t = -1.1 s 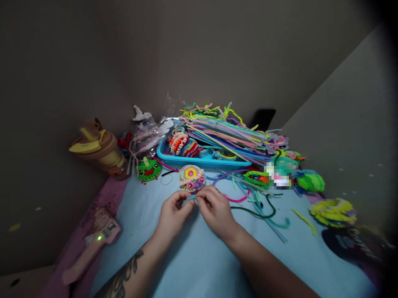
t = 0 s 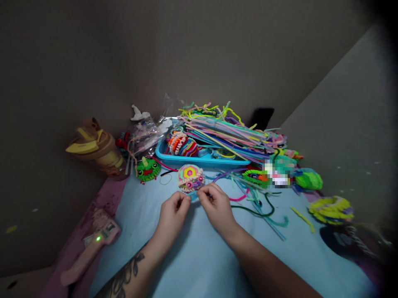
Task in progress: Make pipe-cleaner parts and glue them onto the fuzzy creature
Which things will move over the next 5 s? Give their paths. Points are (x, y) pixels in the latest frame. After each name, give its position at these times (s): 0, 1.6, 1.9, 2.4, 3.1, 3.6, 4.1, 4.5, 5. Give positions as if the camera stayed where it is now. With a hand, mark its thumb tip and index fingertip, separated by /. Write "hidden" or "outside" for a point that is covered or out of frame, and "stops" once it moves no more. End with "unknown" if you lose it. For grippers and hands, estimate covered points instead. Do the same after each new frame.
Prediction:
right hand: (201, 191)/(200, 198) (197, 191)/(196, 195) (194, 194)/(197, 200) (194, 196)/(198, 203) (195, 197)/(196, 203) (195, 194)/(194, 193) (201, 190)/(202, 198) (199, 194)/(201, 202) (204, 187)/(198, 189)

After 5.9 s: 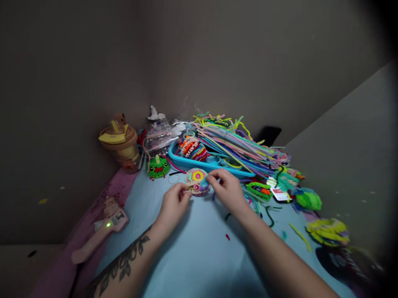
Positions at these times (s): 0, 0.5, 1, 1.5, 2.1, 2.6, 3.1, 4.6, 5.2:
small folded light-blue pipe-cleaner piece: (205, 182) (191, 177) (189, 178) (189, 179) (189, 178) (189, 177) (188, 179) (185, 179) (184, 179)
left hand: (190, 192)/(190, 192) (190, 186)/(190, 186) (188, 186)/(189, 187) (187, 188)/(188, 185) (188, 186)/(193, 176) (188, 185)/(189, 175) (187, 182)/(188, 179) (186, 188)/(184, 179) (186, 188)/(182, 175)
right hand: (209, 177)/(208, 181) (191, 173)/(192, 175) (189, 175)/(191, 176) (192, 173)/(188, 172) (207, 188)/(201, 177) (206, 189)/(201, 179) (199, 192)/(197, 180) stops

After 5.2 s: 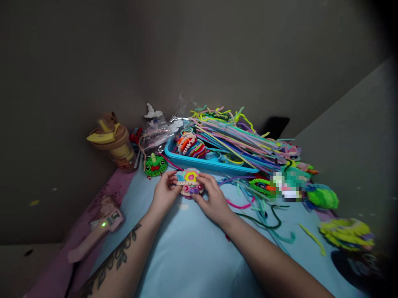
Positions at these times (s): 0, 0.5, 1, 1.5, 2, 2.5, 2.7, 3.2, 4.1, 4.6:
left hand: (182, 187)/(178, 173) (183, 186)/(177, 173) (183, 188)/(176, 181) (182, 187)/(183, 186) (181, 187)/(180, 182) (174, 183)/(172, 174) (173, 183)/(171, 173) (170, 182)/(168, 172) (173, 178)/(173, 176) (211, 144)/(212, 149)
right hand: (196, 193)/(195, 178) (197, 194)/(195, 179) (196, 193)/(193, 181) (196, 192)/(194, 182) (196, 193)/(194, 181) (199, 194)/(200, 176) (199, 194)/(199, 177) (209, 187)/(205, 171) (226, 142)/(225, 142) (224, 155)/(220, 154)

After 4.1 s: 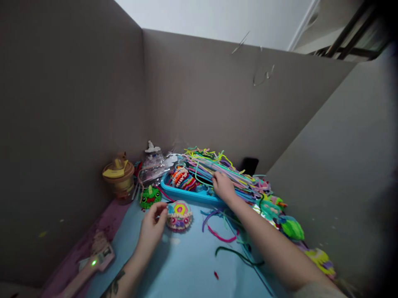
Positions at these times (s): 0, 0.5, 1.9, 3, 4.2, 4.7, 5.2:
long light-blue pipe cleaner: hidden (207, 186) (186, 214) (173, 195) (231, 219) (241, 233) (240, 231)
left hand: (170, 210)/(170, 208) (202, 180)/(202, 184) (178, 211)/(178, 207) (192, 223)/(187, 209) (202, 249)/(209, 233) (200, 248)/(211, 233) (203, 246)/(207, 236)
right hand: (214, 178)/(213, 177) (213, 189)/(209, 188) (220, 235)/(215, 230) (205, 252)/(201, 252) (207, 239)/(207, 243) (205, 241)/(205, 246) (210, 235)/(212, 244)

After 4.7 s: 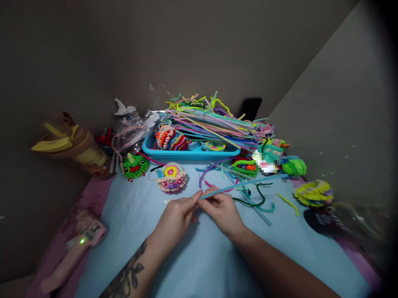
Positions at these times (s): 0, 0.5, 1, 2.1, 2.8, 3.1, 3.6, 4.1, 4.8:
long light-blue pipe cleaner: (240, 185) (238, 183) (240, 190) (261, 205) (254, 192) (254, 190) (240, 180) (230, 177) (254, 219)
left hand: (194, 206)/(205, 190) (197, 205)/(201, 194) (196, 203)/(200, 195) (194, 201)/(199, 193) (194, 202)/(197, 199) (196, 202)/(198, 199) (207, 214)/(203, 211) (208, 210)/(202, 213) (200, 198)/(196, 201)
right hand: (198, 200)/(199, 205) (204, 193)/(208, 201) (209, 191)/(206, 192) (206, 198)/(206, 198) (208, 197)/(208, 197) (209, 195)/(209, 196) (201, 207)/(202, 208) (202, 203)/(202, 205) (205, 203)/(203, 202)

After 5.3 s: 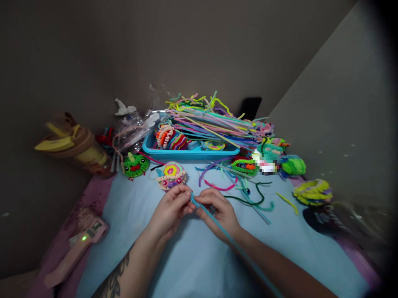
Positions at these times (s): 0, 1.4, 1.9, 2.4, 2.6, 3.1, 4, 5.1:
long light-blue pipe cleaner: (235, 244) (251, 205) (240, 189) (226, 187) (228, 185) (237, 201) (223, 227) (228, 194)
left hand: (194, 192)/(191, 194) (194, 195)/(192, 202) (196, 195)/(195, 197) (205, 211)/(197, 206) (204, 210)/(199, 204) (199, 200)/(195, 197) (197, 196)/(195, 191) (193, 194)/(192, 195)
right hand: (197, 208)/(193, 202) (208, 196)/(205, 196) (209, 193)/(206, 194) (200, 207)/(199, 207) (203, 202)/(202, 203) (205, 199)/(203, 199) (198, 203)/(195, 197) (196, 202)/(196, 204)

